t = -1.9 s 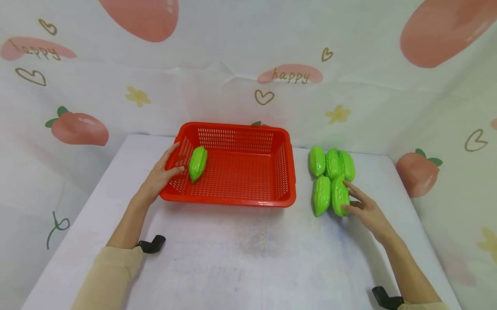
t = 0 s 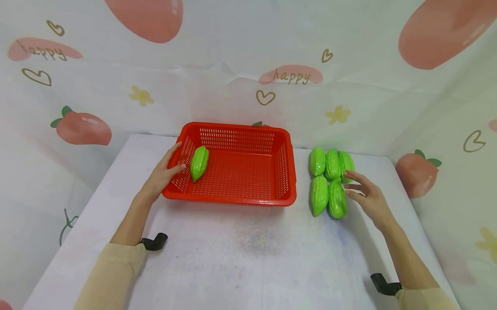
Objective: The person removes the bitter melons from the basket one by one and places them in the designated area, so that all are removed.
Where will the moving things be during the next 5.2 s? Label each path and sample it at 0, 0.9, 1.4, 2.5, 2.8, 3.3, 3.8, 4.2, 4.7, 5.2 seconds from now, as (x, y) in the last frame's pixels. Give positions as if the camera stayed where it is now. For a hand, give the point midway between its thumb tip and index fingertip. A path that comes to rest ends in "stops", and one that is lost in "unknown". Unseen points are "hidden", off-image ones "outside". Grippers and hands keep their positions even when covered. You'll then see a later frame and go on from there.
right hand: (345, 181) (313, 159) (286, 154) (242, 151) (230, 151) (215, 150) (205, 152) (201, 158) (195, 159) (194, 159)

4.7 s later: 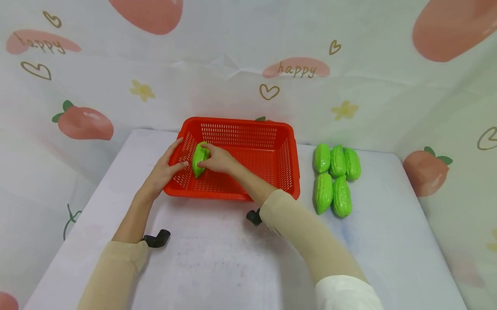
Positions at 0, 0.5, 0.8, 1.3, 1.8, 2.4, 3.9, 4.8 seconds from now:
green bitter melon: (200, 159) (200, 159) (200, 159) (199, 160) (198, 158) (199, 157) (249, 144) (291, 149)
right hand: (196, 155) (196, 154) (195, 155) (194, 155) (194, 153) (193, 153) (246, 140) (290, 146)

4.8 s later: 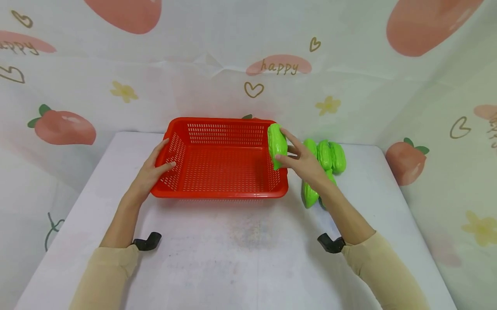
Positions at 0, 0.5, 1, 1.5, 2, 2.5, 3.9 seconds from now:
green bitter melon: (277, 145) (298, 154) (317, 161) (337, 169) (345, 179) (346, 185) (344, 191)
right hand: (276, 142) (298, 152) (318, 161) (339, 169) (348, 176) (348, 182) (345, 188)

